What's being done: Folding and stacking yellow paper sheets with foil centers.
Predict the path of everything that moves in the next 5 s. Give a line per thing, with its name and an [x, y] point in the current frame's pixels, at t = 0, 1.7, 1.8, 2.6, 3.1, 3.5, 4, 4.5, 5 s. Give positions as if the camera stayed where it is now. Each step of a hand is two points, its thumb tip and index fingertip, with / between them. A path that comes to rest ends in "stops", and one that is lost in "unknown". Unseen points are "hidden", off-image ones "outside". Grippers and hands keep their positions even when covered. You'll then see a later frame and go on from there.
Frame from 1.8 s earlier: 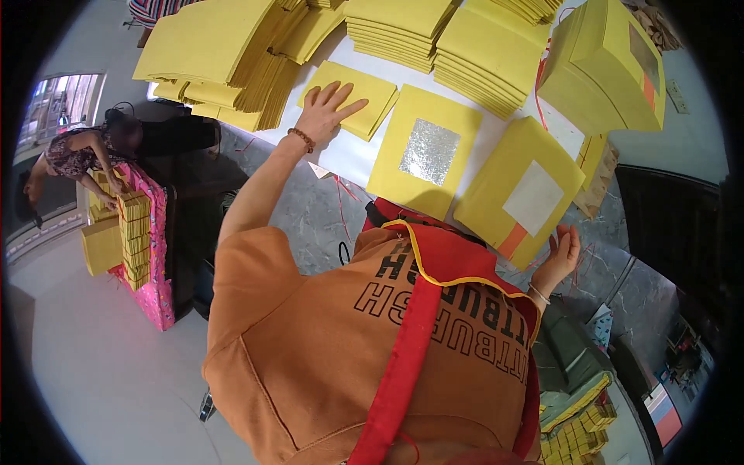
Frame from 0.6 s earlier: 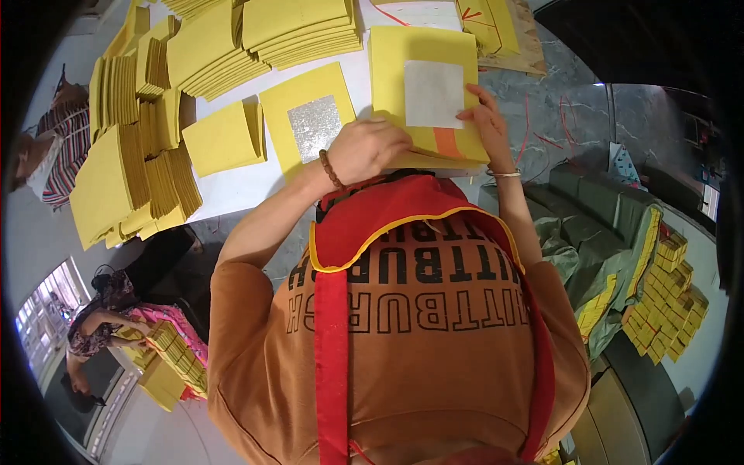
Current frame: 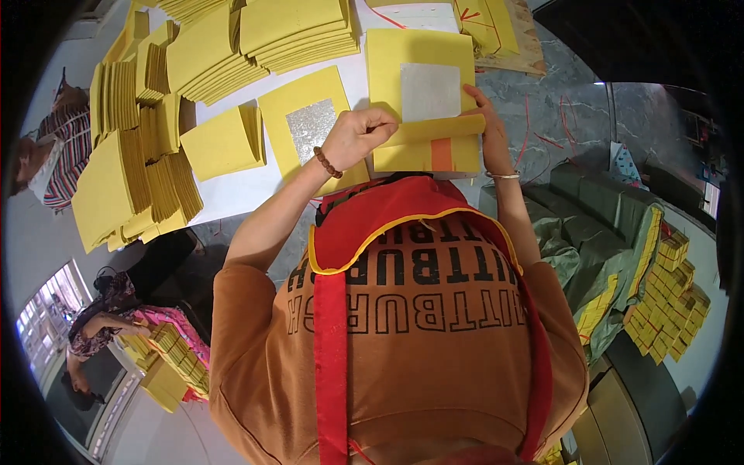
yellow foil-centered paper bundle: [423, 91] [418, 98] [417, 98] [424, 86] [417, 91] [242, 183] [231, 141] [229, 142] [221, 141]
left hand: [391, 128]/[390, 129] [375, 117]/[356, 89] [375, 116]/[355, 88] [431, 134]/[432, 98] [428, 121]/[437, 91] [229, 198]/[239, 175] [232, 159]/[241, 130] [231, 170]/[241, 133] [391, 165]/[412, 138]
right hand: [477, 109]/[461, 100] [455, 117]/[459, 98] [454, 117]/[458, 98] [436, 125]/[439, 93] [477, 114]/[482, 88] [498, 107]/[495, 91] [488, 108]/[483, 97] [467, 119]/[471, 103] [454, 125]/[455, 111]

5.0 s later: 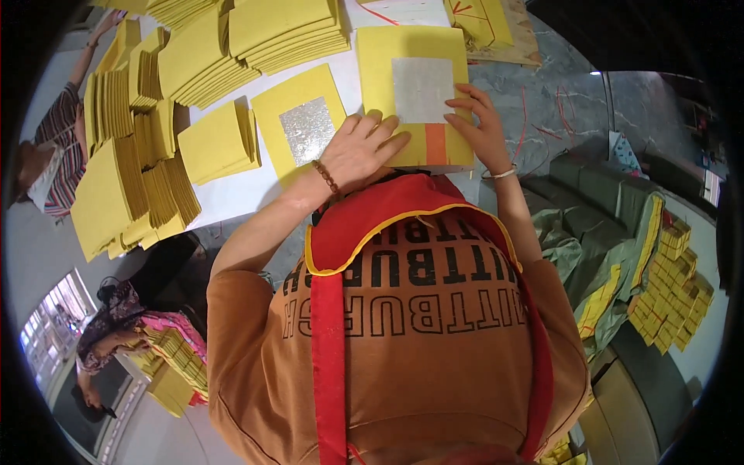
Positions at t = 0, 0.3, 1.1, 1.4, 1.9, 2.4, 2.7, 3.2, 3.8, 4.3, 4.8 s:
left hand: [387, 162]/[407, 134] [382, 154]/[389, 145] [397, 166]/[405, 149] [415, 163]/[419, 148] [420, 152]/[417, 147] [418, 138]/[415, 137] [417, 136]/[414, 135] [414, 133]/[413, 135] [414, 135]/[414, 135] [412, 128]/[413, 130] [370, 142]/[390, 109]
right hand: [450, 119]/[450, 105] [465, 108]/[451, 107] [464, 107]/[449, 107] [465, 106]/[449, 106] [466, 106]/[451, 106] [466, 105]/[450, 106] [466, 104]/[450, 105] [486, 104]/[452, 110] [485, 105]/[455, 112] [474, 109]/[454, 111] [456, 125]/[452, 114]

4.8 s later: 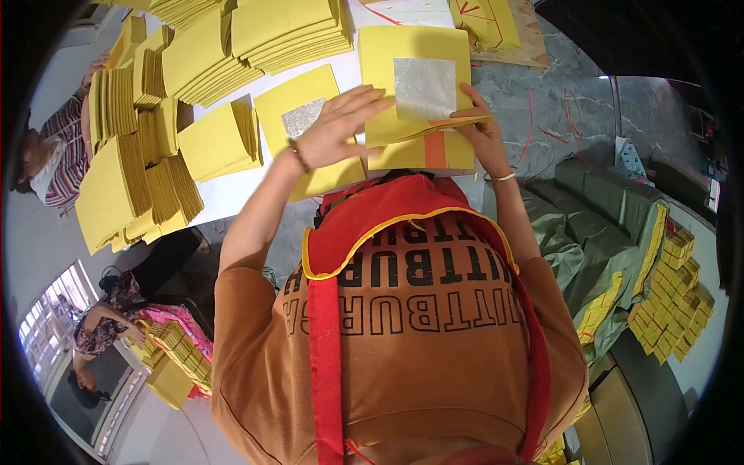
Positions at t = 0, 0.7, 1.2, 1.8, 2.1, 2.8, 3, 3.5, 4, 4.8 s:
yellow foil-centered paper bundle: [418, 87] [415, 98] [414, 95] [415, 95] [417, 94] [258, 103] [214, 132] [233, 136] [213, 138] [213, 138]
left hand: [369, 142]/[390, 109] [375, 105]/[366, 114] [375, 95]/[364, 109] [426, 128]/[430, 93] [421, 134]/[427, 94] [243, 134]/[247, 102] [213, 159]/[213, 127] [232, 166]/[234, 129] [260, 135]/[263, 100] [396, 136]/[396, 126]
right hand: [457, 127]/[453, 116] [454, 114]/[453, 107] [453, 108]/[463, 90] [450, 114]/[461, 97] [420, 154]/[433, 114] [512, 100]/[503, 86] [501, 98]/[490, 86] [487, 108]/[484, 94] [463, 126]/[462, 110] [480, 112]/[460, 112]

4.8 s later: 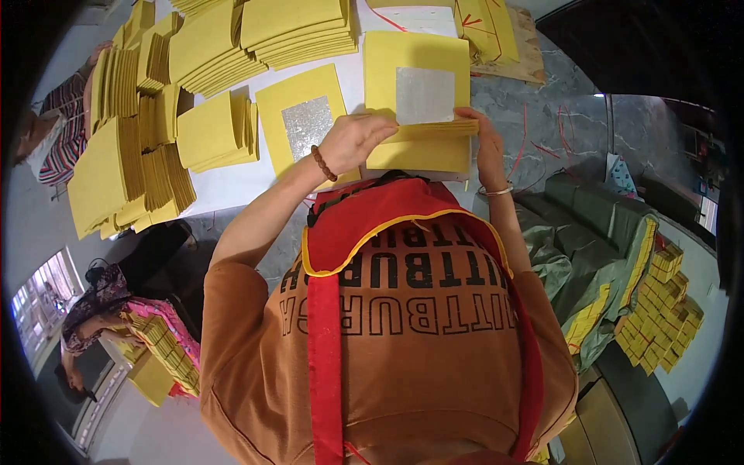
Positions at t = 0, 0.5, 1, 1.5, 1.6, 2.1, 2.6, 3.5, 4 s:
left hand: [394, 139]/[395, 129] [391, 126]/[388, 128] [386, 123]/[387, 126] [387, 131]/[389, 135] [388, 132]/[392, 135] [397, 168]/[423, 147] [396, 169]/[419, 144] [394, 131]/[397, 126] [369, 128]/[393, 102]
right hand: [477, 120]/[457, 119] [478, 118]/[460, 113] [461, 129]/[456, 119] [456, 140]/[454, 119] [457, 139]/[455, 121] [461, 127]/[455, 122] [463, 125]/[456, 123] [467, 126]/[460, 119] [458, 137]/[460, 123]

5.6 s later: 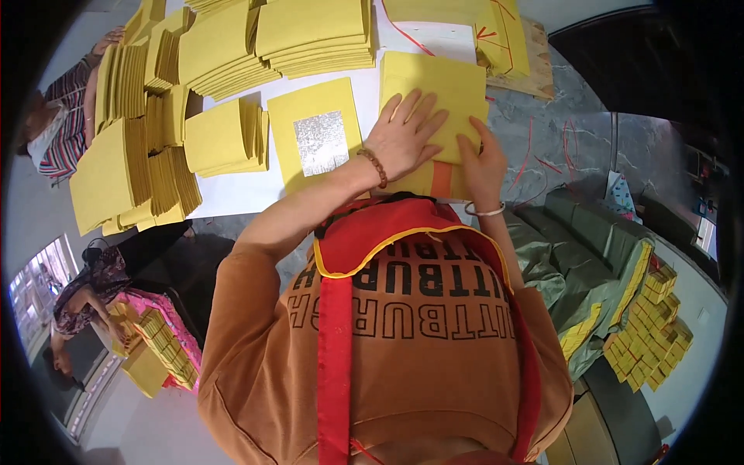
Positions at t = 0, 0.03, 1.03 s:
yellow foil-centered paper bundle: [434, 119] [433, 118] [311, 97]
left hand: [435, 145]/[445, 111] [435, 147]/[444, 112] [287, 119]/[295, 93]
right hand: [459, 142]/[473, 120] [458, 143]/[473, 119] [511, 138]/[513, 120]

